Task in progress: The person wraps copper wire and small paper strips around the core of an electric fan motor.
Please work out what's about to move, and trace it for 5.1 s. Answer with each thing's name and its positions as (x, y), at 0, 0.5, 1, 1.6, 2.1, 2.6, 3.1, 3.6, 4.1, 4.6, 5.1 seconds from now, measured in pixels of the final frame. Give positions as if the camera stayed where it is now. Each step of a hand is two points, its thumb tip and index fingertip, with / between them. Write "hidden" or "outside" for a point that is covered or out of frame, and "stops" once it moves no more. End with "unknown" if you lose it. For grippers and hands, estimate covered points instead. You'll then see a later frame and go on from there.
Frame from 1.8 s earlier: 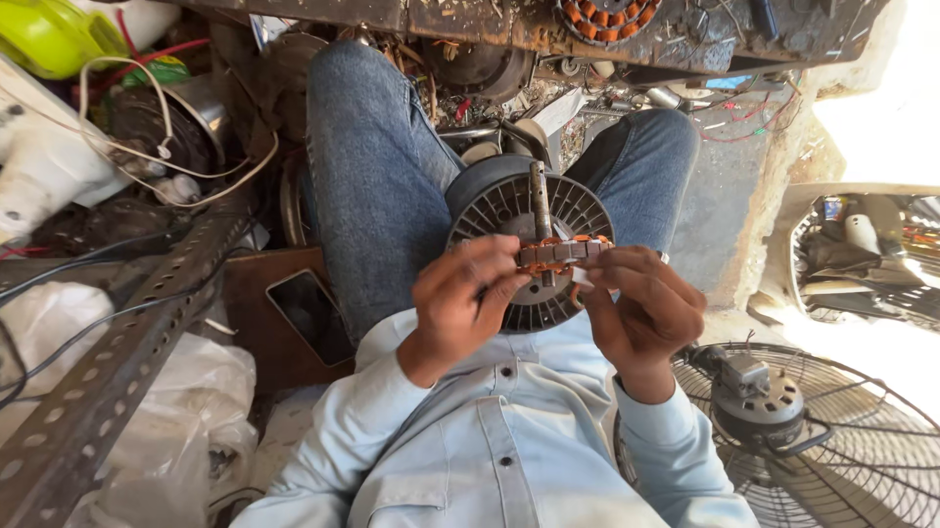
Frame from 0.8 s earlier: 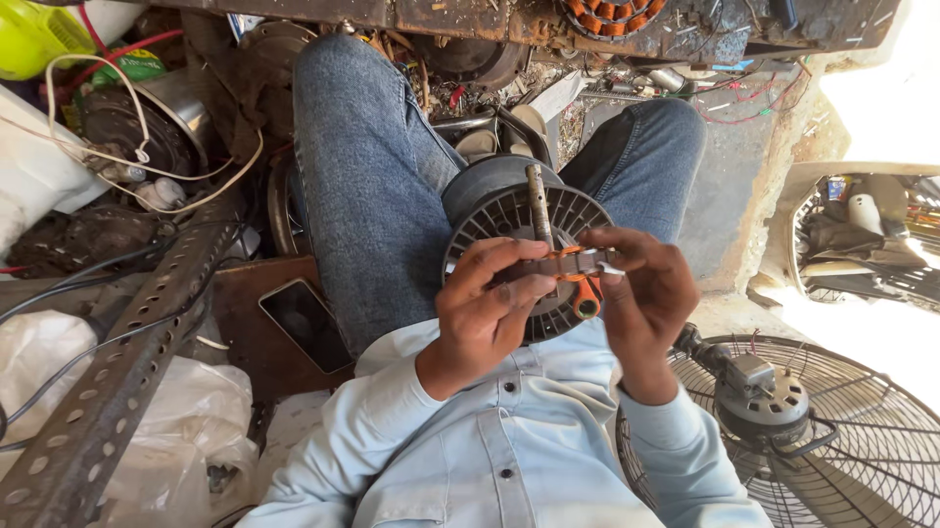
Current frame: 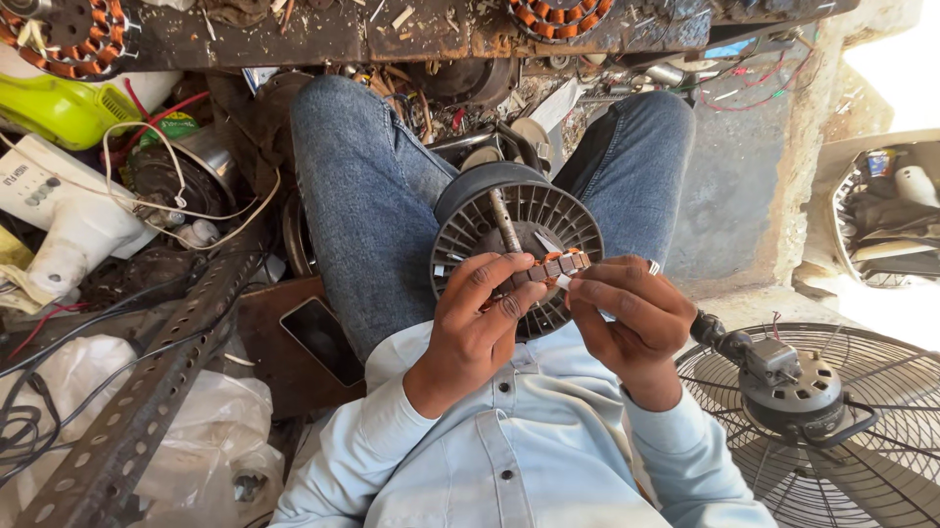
copper-wound fan stator with shaft: (543, 270) (538, 277) (537, 280) (526, 293) (538, 305) (531, 292) (545, 272) (545, 272) (537, 270) (545, 267) (535, 269)
small white paper strip: (564, 282) (552, 286) (545, 280) (536, 278) (540, 264) hidden hidden hidden hidden hidden hidden
small white paper strip: (439, 271) (439, 271) (439, 271) (439, 271) (439, 271) hidden hidden hidden (594, 313) (575, 276) (550, 283)
left hand: (524, 301)/(541, 284) (517, 298)/(539, 285) (517, 302)/(536, 288) (529, 288)/(476, 216) (537, 277)/(487, 272) (456, 294)/(431, 270) (453, 283)/(444, 275) (505, 383)/(508, 386) (514, 329)/(473, 285) (527, 301)/(516, 288) (515, 294)/(517, 281)
right hand: (569, 282)/(580, 283) (560, 289)/(563, 284) (554, 284)/(555, 278) (550, 286)/(562, 254) (553, 272)/(597, 262) (563, 278)/(570, 245) (639, 331)/(648, 323) (509, 407)/(518, 397) (584, 333)/(623, 341) (585, 288)/(591, 291) (546, 290)/(543, 287)

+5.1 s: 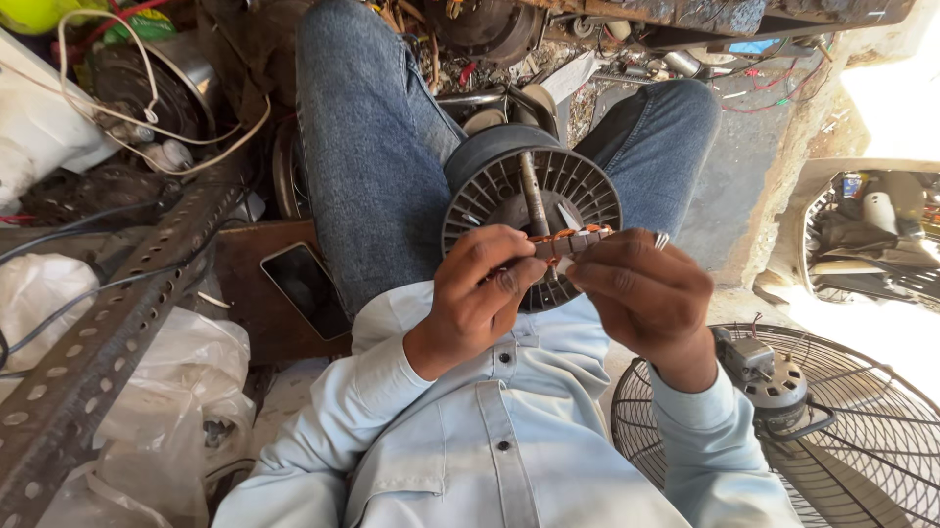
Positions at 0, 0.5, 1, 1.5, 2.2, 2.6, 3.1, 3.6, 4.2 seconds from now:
small white paper strip: (472, 217) (472, 217) (472, 217) (472, 217) hidden hidden (480, 243) (542, 323) (576, 262)
left hand: (537, 270)/(546, 257) (540, 276)/(552, 258) (537, 277)/(552, 258) (551, 267)/(486, 233) (543, 250)/(500, 216) (472, 214)/(470, 201) (474, 238)/(470, 234) (534, 324)/(536, 323) (536, 271)/(542, 261)
right hand: (574, 271)/(576, 267) (571, 263)/(572, 257) (563, 264)/(560, 258) (564, 264)/(601, 247) (572, 250)/(608, 243) (612, 258)/(637, 247) (616, 288)/(640, 280) (551, 331)/(566, 325) (585, 257)/(584, 257)

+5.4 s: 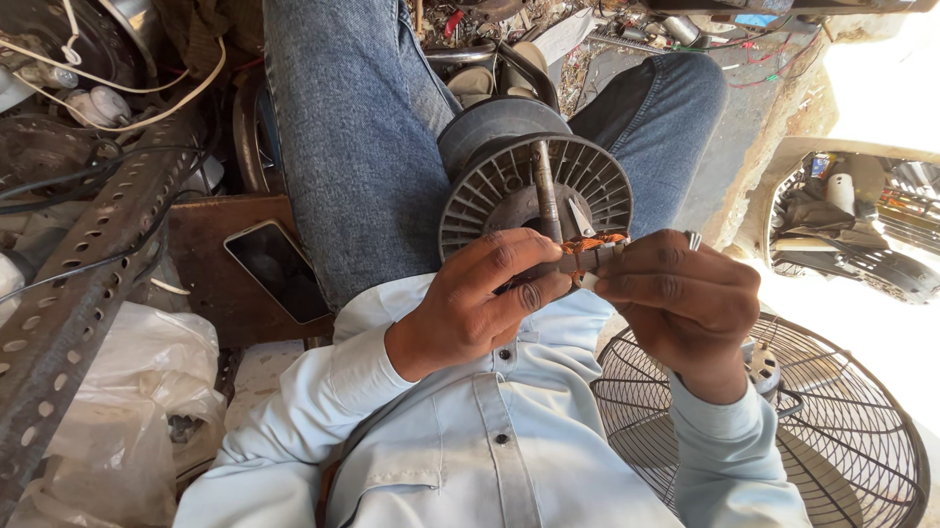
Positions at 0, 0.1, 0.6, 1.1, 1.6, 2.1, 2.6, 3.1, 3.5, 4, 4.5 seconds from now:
copper-wound fan stator with shaft: (570, 257) (571, 256) (572, 254) (575, 255) (574, 257) (568, 254) (558, 255) (558, 251) (584, 243) (567, 277) (567, 277)
orange-handled scissors: (582, 221) (582, 221) (582, 221) (582, 221) (582, 221) (582, 221) (582, 221) (582, 221) (582, 221) (583, 265) (598, 258)
small white paper strip: (587, 280) (593, 280) (587, 278) (578, 274) (576, 276) (570, 271) (565, 265) hidden hidden hidden hidden
left hand: (559, 294)/(572, 277) (555, 293)/(572, 278) (552, 291)/(572, 275) (560, 292)/(577, 272) (562, 295)/(579, 278) (550, 285)/(565, 264) (568, 279)/(517, 290) (569, 271)/(518, 292) (613, 275)/(601, 263) (484, 304)/(477, 295) (443, 333)/(434, 321)
right hand: (597, 280)/(607, 283) (595, 274)/(608, 281) (601, 278)/(600, 280) (592, 273)/(591, 278) (590, 280)/(582, 276) (576, 286)/(582, 266) (579, 271)/(637, 247) (586, 273)/(648, 271) (625, 260)/(648, 259) (595, 308)/(619, 289) (613, 322)/(635, 287)

